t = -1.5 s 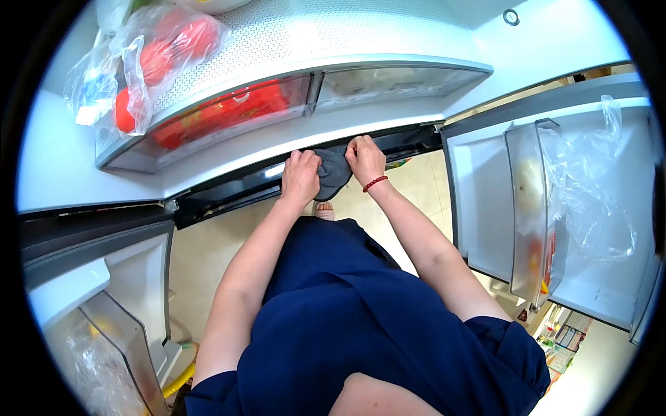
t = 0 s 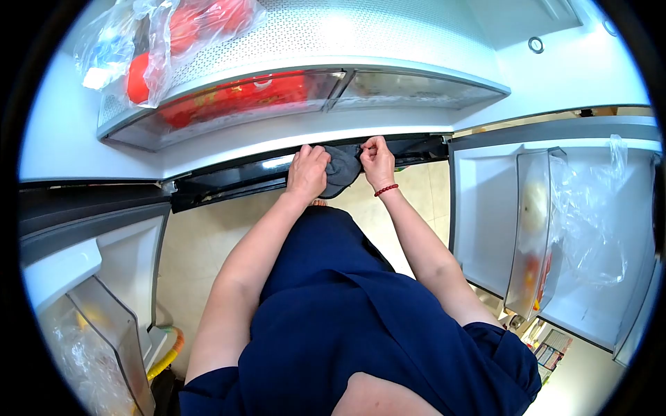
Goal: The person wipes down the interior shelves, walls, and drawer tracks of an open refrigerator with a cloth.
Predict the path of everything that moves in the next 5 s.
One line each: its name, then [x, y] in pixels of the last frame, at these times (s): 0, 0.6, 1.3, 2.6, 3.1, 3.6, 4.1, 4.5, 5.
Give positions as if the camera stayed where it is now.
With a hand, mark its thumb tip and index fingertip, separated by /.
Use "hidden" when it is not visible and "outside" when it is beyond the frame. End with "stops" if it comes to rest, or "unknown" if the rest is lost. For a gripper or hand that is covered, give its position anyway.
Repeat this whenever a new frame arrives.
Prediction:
left hand: [320, 170]/[327, 161] [319, 169]/[326, 162] [319, 169]/[326, 162] [320, 168]/[326, 163] [319, 170]/[326, 161] [320, 168]/[326, 163] [319, 171]/[327, 162] [319, 170]/[327, 161] [333, 167]/[338, 150]
right hand: [364, 149]/[366, 147] [361, 148]/[364, 147] [358, 155]/[361, 145] [371, 155]/[369, 153] [357, 149]/[359, 146] [357, 151]/[359, 147] [367, 160]/[368, 157] [381, 163]/[383, 161] [385, 157]/[382, 157]

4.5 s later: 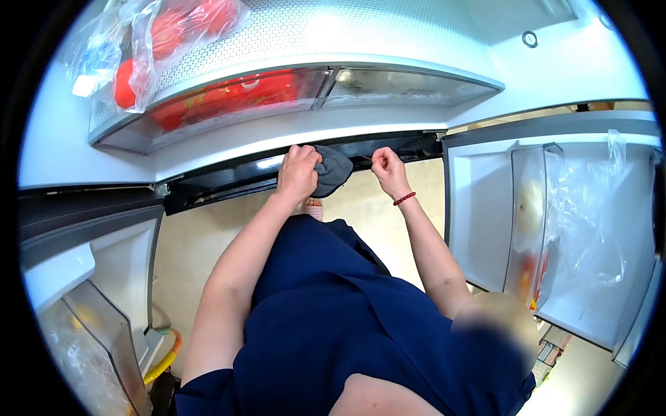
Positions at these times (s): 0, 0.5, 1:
dark gray cloth: [332, 170] [336, 172] [323, 180]
left hand: [310, 170]/[319, 161] [324, 167]/[329, 150] [324, 155]/[326, 153]
right hand: [374, 161]/[375, 160] [376, 156]/[374, 156] [330, 154]/[334, 154]

